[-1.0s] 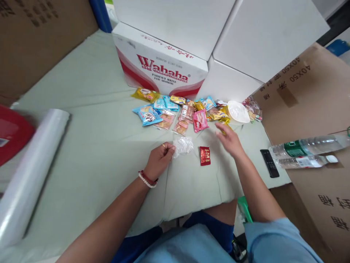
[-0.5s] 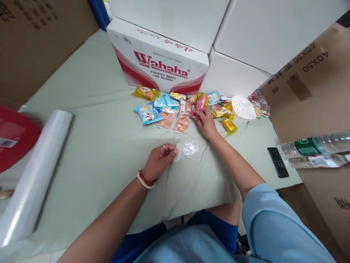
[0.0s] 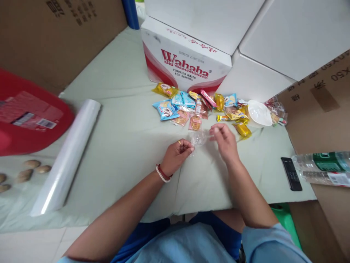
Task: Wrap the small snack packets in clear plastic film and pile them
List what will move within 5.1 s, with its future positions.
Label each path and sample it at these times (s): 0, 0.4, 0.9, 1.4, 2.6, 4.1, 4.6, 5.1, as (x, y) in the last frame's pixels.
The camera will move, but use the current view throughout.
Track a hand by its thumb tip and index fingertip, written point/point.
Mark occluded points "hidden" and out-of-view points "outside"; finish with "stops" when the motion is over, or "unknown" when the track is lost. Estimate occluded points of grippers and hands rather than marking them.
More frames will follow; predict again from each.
clear plastic film sheet: (198, 138) (200, 136) (193, 136) (189, 139) (196, 145) (203, 155) (203, 152) (202, 150)
left hand: (196, 149)/(191, 149) (193, 148)/(186, 147) (188, 140)/(180, 137) (184, 137)/(176, 139) (191, 144)/(183, 150) (178, 139)/(170, 133) (201, 167)/(202, 168) (200, 158)/(199, 161)
right hand: (212, 128)/(210, 127) (212, 141)/(212, 141) (207, 146)/(207, 145) (199, 153)/(199, 146) (211, 154)/(210, 155) (233, 157)/(236, 158) (233, 154)/(234, 153) (238, 154)/(233, 155)

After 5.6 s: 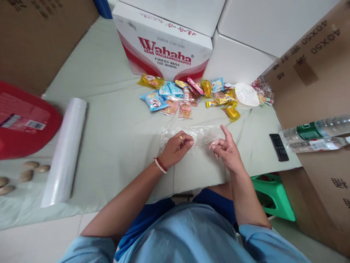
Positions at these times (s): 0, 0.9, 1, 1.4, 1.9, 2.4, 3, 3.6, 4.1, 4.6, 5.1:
clear plastic film sheet: (194, 137) (197, 127) (193, 127) (189, 126) (187, 129) (193, 137) (193, 138) (193, 133) (190, 143) (191, 148) (187, 151)
left hand: (194, 143)/(194, 143) (169, 122)/(165, 130) (164, 124)/(162, 129) (169, 131)/(174, 122) (180, 126)/(181, 116) (181, 145)/(185, 149) (164, 153)/(167, 155) (168, 165)/(175, 161) (165, 146)/(166, 147) (172, 148)/(170, 137) (149, 136)/(152, 128)
right hand: (211, 146)/(221, 125) (230, 124)/(229, 114) (223, 125)/(222, 118) (208, 128)/(208, 119) (201, 136)/(198, 132) (204, 143)/(197, 125) (224, 148)/(222, 151) (181, 154)/(171, 135) (192, 178)/(190, 180) (182, 195)/(176, 195) (166, 197)/(158, 180)

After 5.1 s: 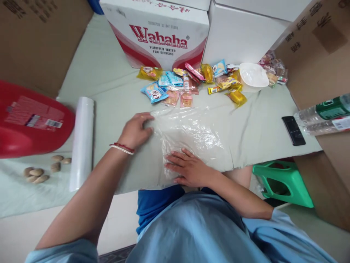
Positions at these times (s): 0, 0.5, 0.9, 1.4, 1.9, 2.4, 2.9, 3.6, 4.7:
pink wafer packet: (195, 72) (195, 72) (195, 72) (208, 71) (198, 121) (190, 129) (187, 131) (183, 131) (185, 133)
red and cream snack packet: hidden hidden hidden (214, 67) (208, 113) (190, 148) (190, 129) (188, 131) (191, 132)
left hand: (153, 127)/(154, 119) (182, 126)/(180, 119) (185, 127)/(181, 115) (184, 127)/(181, 116) (177, 124)/(182, 114) (177, 123)/(180, 117) (178, 124)/(180, 118) (174, 125)/(180, 116) (172, 150)/(173, 134)
right hand: (174, 182)/(165, 168) (171, 185)/(165, 168) (203, 109)/(200, 106) (205, 65)/(207, 69) (203, 118)/(202, 116) (195, 152)/(186, 147) (191, 129)/(196, 109) (190, 139)/(183, 124) (189, 142)/(187, 128)

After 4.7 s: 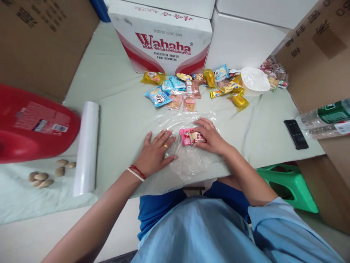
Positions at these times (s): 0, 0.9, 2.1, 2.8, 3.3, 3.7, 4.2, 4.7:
clear plastic film sheet: (187, 145) (188, 137) (189, 130) (191, 132) (187, 137) (189, 139) (187, 139) (194, 138)
pink wafer packet: (189, 137) (190, 137) (198, 136) (197, 135) (189, 138) (188, 139) (187, 139) (191, 138)
left hand: (175, 154)/(176, 138) (163, 158)/(166, 158) (191, 139)/(197, 135) (193, 136)/(194, 137) (183, 146)/(189, 143) (176, 141)/(179, 143) (181, 152)/(179, 147) (190, 150)/(189, 139)
right hand: (193, 146)/(190, 132) (219, 144)/(217, 145) (194, 117)/(194, 118) (192, 123)/(193, 122) (197, 142)/(187, 141) (197, 143)/(187, 143) (195, 147)/(185, 138) (197, 149)/(194, 128)

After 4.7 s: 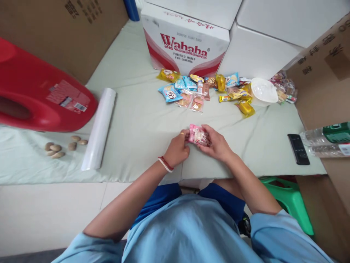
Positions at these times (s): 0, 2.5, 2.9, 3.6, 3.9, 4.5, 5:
clear plastic film sheet: (198, 135) (290, 100) stops
pink wafer packet: (196, 134) (290, 100) stops
red and cream snack packet: (201, 137) (291, 99) hidden hidden hidden hidden hidden
clear plastic film sheet: hidden hidden hidden (219, 107) (209, 114) (213, 117) (208, 114)
right hand: (200, 146)/(199, 126) (290, 96)/(293, 97) unknown

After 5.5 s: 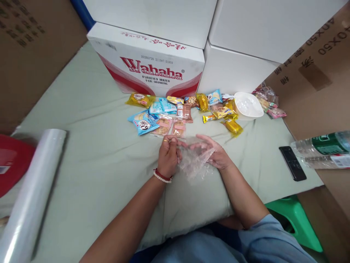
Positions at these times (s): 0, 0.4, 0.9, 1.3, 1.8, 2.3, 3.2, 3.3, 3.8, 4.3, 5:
clear plastic film sheet: (196, 160) (201, 154) (199, 147) (204, 162) (199, 162) (197, 160) (195, 153) (193, 154) (197, 155) stops
left hand: (178, 135)/(175, 142) (164, 130)/(162, 138) (179, 149)/(170, 137) (183, 156)/(182, 174) (187, 151)/(183, 147) (164, 137)/(164, 141) (161, 142)/(158, 134) (163, 144)/(165, 136) (164, 144)/(174, 142) (163, 145)/(174, 144) (166, 148)/(175, 146)
right hand: (205, 155)/(197, 138) (216, 142)/(216, 140) (224, 141)/(223, 140) (230, 165)/(223, 167) (226, 175)/(218, 176) (246, 177)/(237, 175) (214, 121)/(214, 119) (211, 125)/(208, 124) (202, 198)/(205, 207) (177, 164)/(172, 164) (182, 158)/(181, 154)

